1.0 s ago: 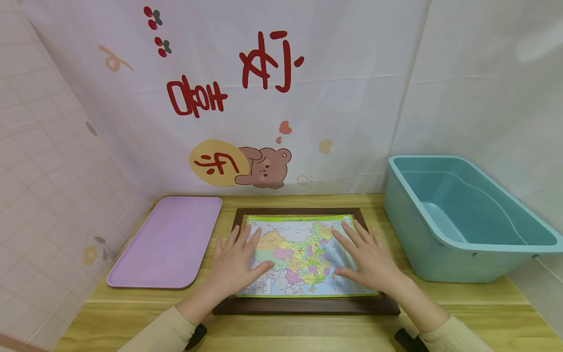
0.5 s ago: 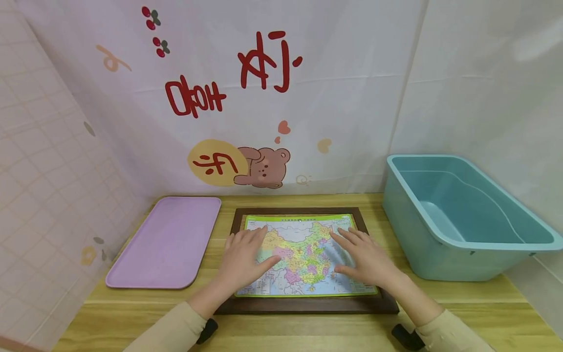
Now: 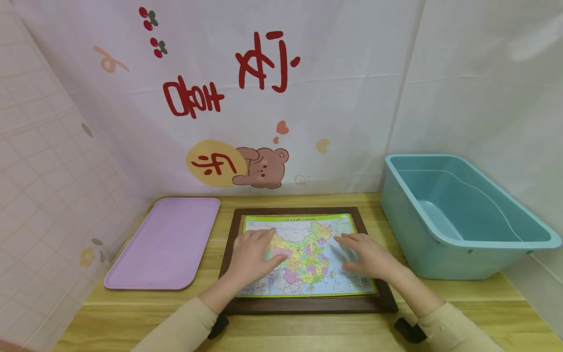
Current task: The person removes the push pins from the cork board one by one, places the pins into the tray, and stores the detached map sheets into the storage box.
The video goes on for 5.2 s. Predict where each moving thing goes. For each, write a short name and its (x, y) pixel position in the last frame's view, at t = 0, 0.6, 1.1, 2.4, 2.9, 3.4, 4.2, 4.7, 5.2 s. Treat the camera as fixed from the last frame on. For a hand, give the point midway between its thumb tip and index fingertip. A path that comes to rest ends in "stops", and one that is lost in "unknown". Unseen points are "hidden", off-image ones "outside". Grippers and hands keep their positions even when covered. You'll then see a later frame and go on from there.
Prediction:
left hand: (282, 244) (293, 242) (297, 236) (299, 216) (296, 211) (297, 212) (300, 219) stops

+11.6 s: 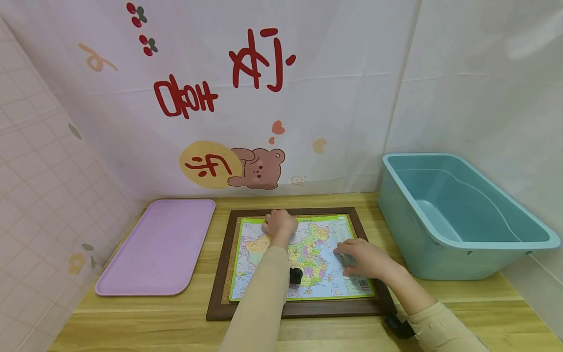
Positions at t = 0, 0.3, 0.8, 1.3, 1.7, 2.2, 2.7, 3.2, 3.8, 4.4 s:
small push pin: hidden hidden hidden (294, 216) (293, 216) (291, 214) (285, 216) (279, 214) (259, 211) (236, 210)
left hand: (292, 224) (292, 224) (293, 222) (294, 218) (291, 216) (290, 214) (283, 214) (277, 214) (256, 211) (232, 211)

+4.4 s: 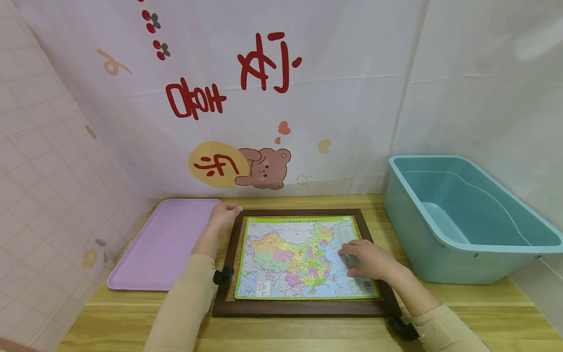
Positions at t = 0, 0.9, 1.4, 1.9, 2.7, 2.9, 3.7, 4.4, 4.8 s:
small push pin: (242, 209) (214, 212) (205, 216) (199, 225) (191, 232) hidden hidden hidden hidden
left hand: (239, 210) (209, 214) (200, 218) (193, 226) (183, 233) unknown

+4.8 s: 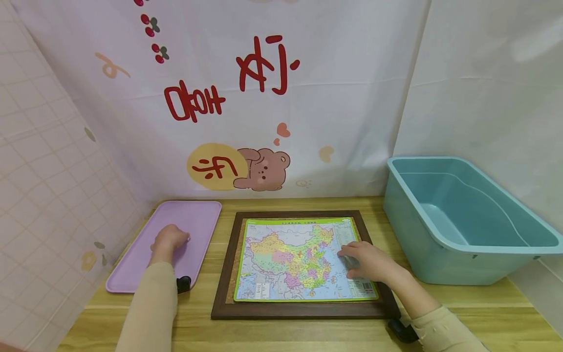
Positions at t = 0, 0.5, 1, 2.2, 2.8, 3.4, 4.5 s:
left hand: (182, 238) (181, 235) (185, 234) (201, 236) (212, 244) (219, 250) (227, 257)
right hand: (344, 268) (344, 268) (344, 268) (345, 264) (357, 243) (361, 238) (359, 236)

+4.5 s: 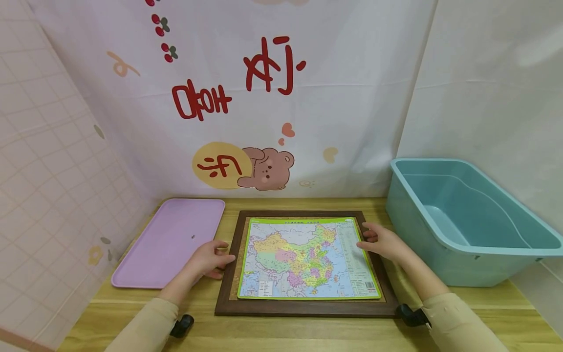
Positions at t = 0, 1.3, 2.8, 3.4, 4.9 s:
green-bordered map of China: (305, 255) (306, 256) (306, 254) (306, 252) (311, 235)
right hand: (362, 236) (363, 234) (358, 242) (360, 237) (371, 216)

